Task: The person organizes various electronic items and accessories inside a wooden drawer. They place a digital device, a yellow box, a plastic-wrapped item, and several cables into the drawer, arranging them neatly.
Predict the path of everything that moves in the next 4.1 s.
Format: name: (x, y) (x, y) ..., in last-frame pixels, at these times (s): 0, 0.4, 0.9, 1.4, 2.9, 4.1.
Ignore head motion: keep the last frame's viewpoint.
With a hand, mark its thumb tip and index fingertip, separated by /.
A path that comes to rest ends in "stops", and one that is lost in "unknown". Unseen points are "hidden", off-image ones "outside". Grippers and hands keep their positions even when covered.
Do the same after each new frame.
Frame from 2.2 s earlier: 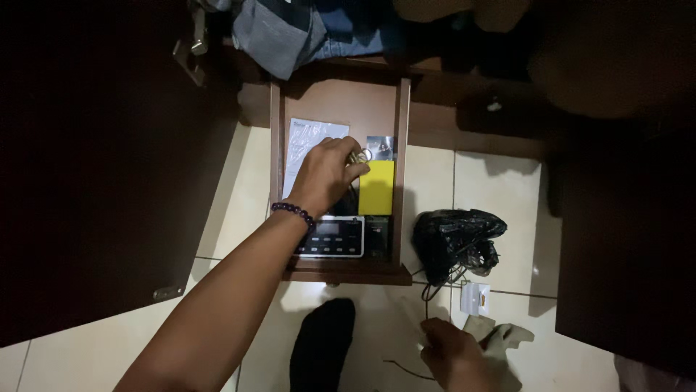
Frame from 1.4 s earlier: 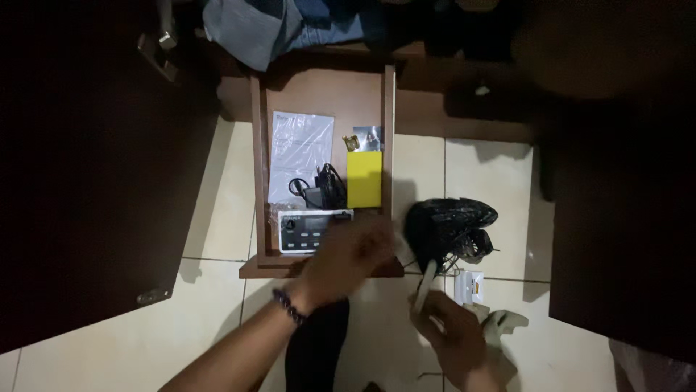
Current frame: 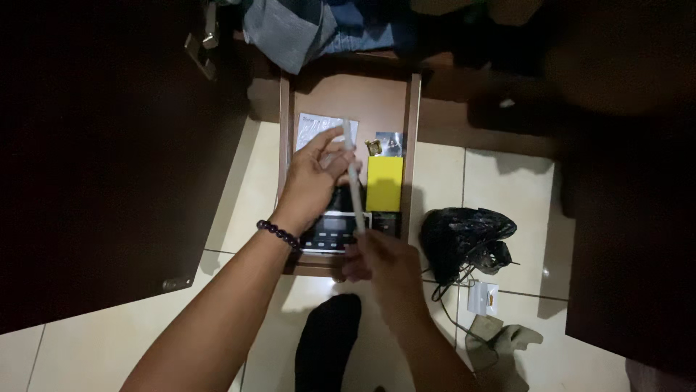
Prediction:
long translucent glue stick: (355, 180) (351, 166) (310, 105) (312, 112) (320, 142) (320, 142)
small white plastic packet: (483, 297) (483, 297) (483, 297) (488, 294) (441, 220) (370, 174)
left hand: (347, 155)/(347, 136) (348, 145)/(357, 158) (316, 127)/(306, 126) (329, 142)/(321, 126) (419, 252)/(414, 240) (361, 194)/(365, 183)
right hand: (366, 237)/(357, 236) (358, 222)/(355, 209) (433, 283)/(423, 280) (479, 311)/(505, 298) (477, 213)/(445, 224) (385, 169)/(380, 184)

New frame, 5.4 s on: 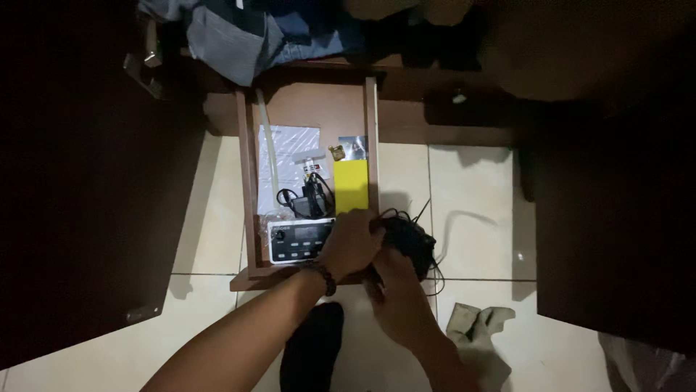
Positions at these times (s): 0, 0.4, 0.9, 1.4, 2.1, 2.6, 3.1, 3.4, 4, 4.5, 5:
thin black cable: (433, 267) (446, 235) (458, 215) (544, 119) (529, 201) (453, 284) (394, 308) (389, 330) (444, 323) (412, 212) (387, 143)
thin black cable with red wire tip: (424, 218) (404, 210) (409, 188) (504, 178) (508, 284) (441, 348) (407, 304) (379, 357) (409, 351) (400, 320) hidden
left hand: (385, 229)/(376, 225) (379, 213)/(369, 221) (372, 197)/(372, 204) (432, 265)/(428, 272) outside/(455, 385) outside/(429, 383) (352, 311)/(350, 297) (332, 282)/(336, 271) (330, 274)/(336, 261) (387, 231)/(397, 219) (228, 152)/(246, 145)
right hand: (370, 283)/(366, 254) (436, 266)/(452, 247) (469, 230)/(457, 238) (569, 124)/(553, 126) (562, 167)/(549, 191) (415, 300)/(426, 314) (371, 313)/(376, 328) (379, 323)/(393, 336) (432, 329)/(429, 321) (422, 212)/(411, 199) (468, 123)/(448, 128)

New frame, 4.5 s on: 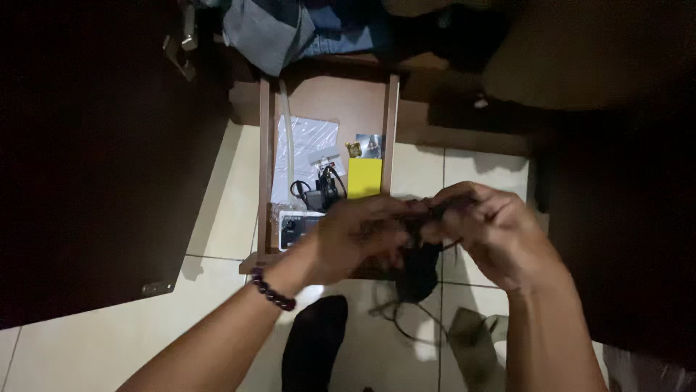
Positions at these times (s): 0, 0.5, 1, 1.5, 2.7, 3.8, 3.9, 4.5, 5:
thin black cable: (430, 218) (411, 147) (221, 199) (217, 208) (392, 192) (336, 151) (327, 153) (275, 139) (386, 245)
thin black cable with red wire tip: (413, 321) hidden hidden hidden (388, 335) stops
left hand: (407, 233)/(416, 222) (257, 143)/(274, 139) (178, 108)/(196, 106) (190, 115)/(210, 115) (382, 223)/(388, 224) (331, 153)/(349, 149) (320, 154)/(339, 145) (272, 134)/(286, 139) (371, 230)/(392, 233)
right hand: (443, 218)/(433, 204) (495, 134)/(474, 138) (647, 161)/(624, 163) outside/(691, 188) (382, 199)/(379, 201) (347, 256)/(391, 202) (334, 248)/(344, 230) (512, 279)/(496, 280) (373, 271)/(371, 265)

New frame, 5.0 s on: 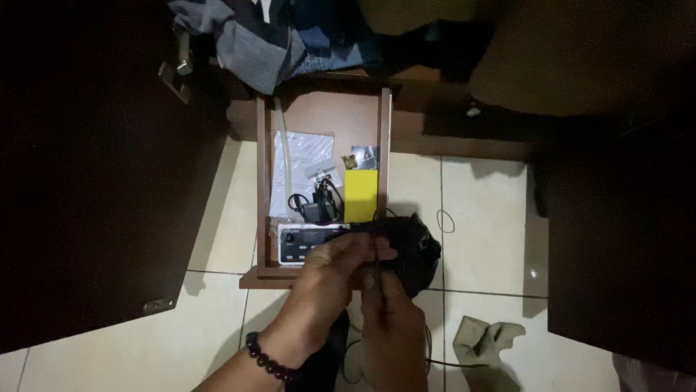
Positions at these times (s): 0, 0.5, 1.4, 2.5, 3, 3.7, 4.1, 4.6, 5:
thin black cable: (378, 256) (356, 256) (336, 213) (384, 212) (370, 225) (338, 192) (333, 216) (334, 216) (327, 216)
left hand: (362, 241)/(383, 244) (359, 237)/(381, 247) (325, 167)/(344, 164) (369, 241)/(384, 242) (356, 231)/(367, 229) (334, 192)/(348, 192) (329, 223)/(341, 207) (321, 228)/(339, 215) (316, 222)/(337, 209)
right hand: (367, 282)/(365, 276) (353, 293)/(361, 261) (351, 310)/(344, 333) (416, 172)/(414, 171) (378, 223)/(373, 218) (351, 218)/(341, 208) (339, 220)/(324, 223) (352, 235)/(344, 232) (338, 236)/(346, 224)

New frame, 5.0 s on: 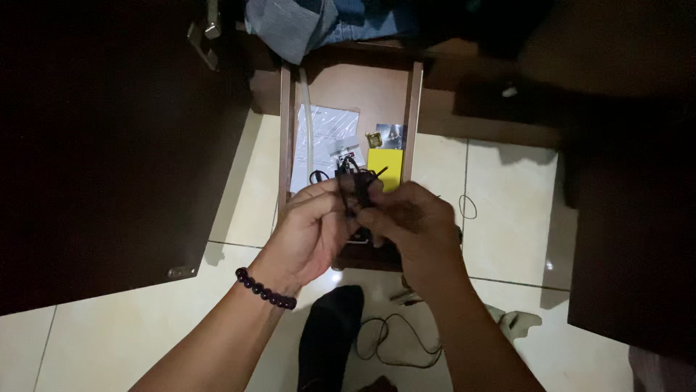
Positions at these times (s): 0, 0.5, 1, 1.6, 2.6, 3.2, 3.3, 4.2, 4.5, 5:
thin black cable: (356, 194) (371, 196) (354, 208) (314, 193) (300, 207) (300, 217) (302, 217) (307, 206) (303, 216) (299, 218)
thin black cable with red wire tip: (398, 339) (398, 339) (398, 339) (398, 339) (398, 339) (398, 339) (398, 339) (437, 320) stops
small clear screwdriver: (400, 295) (400, 295) (400, 295) (400, 295) (400, 295) (400, 295) (400, 295) (432, 280) (445, 263) (456, 266)
left hand: (344, 199)/(366, 187) (355, 213)/(371, 193) (350, 223)/(351, 221) (311, 183)/(303, 187) (290, 211)/(288, 207) (293, 227)/(293, 221) (303, 232)/(297, 227) (309, 219)/(305, 210) (296, 220)/(290, 205) (285, 216)/(260, 201)
right hand: (365, 214)/(374, 203) (376, 212)/(381, 203) (366, 219)/(373, 218) (312, 182)/(311, 170) (380, 311)/(373, 301) (423, 313)/(436, 279) (413, 297)/(422, 277) (445, 288)/(449, 293) (466, 277)/(451, 289) (479, 283)/(467, 287)

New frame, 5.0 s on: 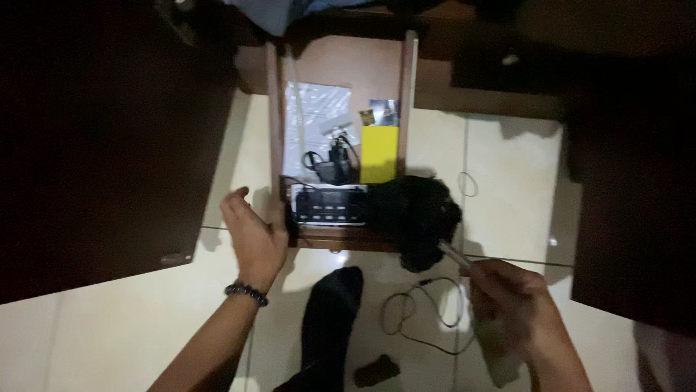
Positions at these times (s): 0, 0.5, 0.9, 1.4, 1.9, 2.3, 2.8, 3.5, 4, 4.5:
thin black cable with red wire tip: (427, 316) (416, 315) (402, 293) (376, 266) (529, 188) (489, 144) (482, 120) (506, 111) (567, 187) (492, 159)
small clear screwdriver: (456, 256) (433, 247) (390, 227) hidden hidden hidden (106, 44) (70, 91) hidden hidden
left hand: (278, 207)/(251, 192) (314, 209)/(296, 177) (401, 239)/(404, 216) (372, 193)/(383, 194) (302, 216)/(315, 205) (393, 267)/(385, 280) outside outside/(27, 22) (345, 139)/(365, 139) (404, 194)/(412, 188)
right hand: (481, 272)/(468, 276) (457, 263)/(442, 268) (413, 239)/(401, 227) (385, 222)/(367, 220) (561, 180)/(544, 186) (488, 100)/(473, 104) (482, 113)/(479, 127) (533, 127)/(532, 131) (562, 103)/(542, 117) (569, 129)/(554, 131)

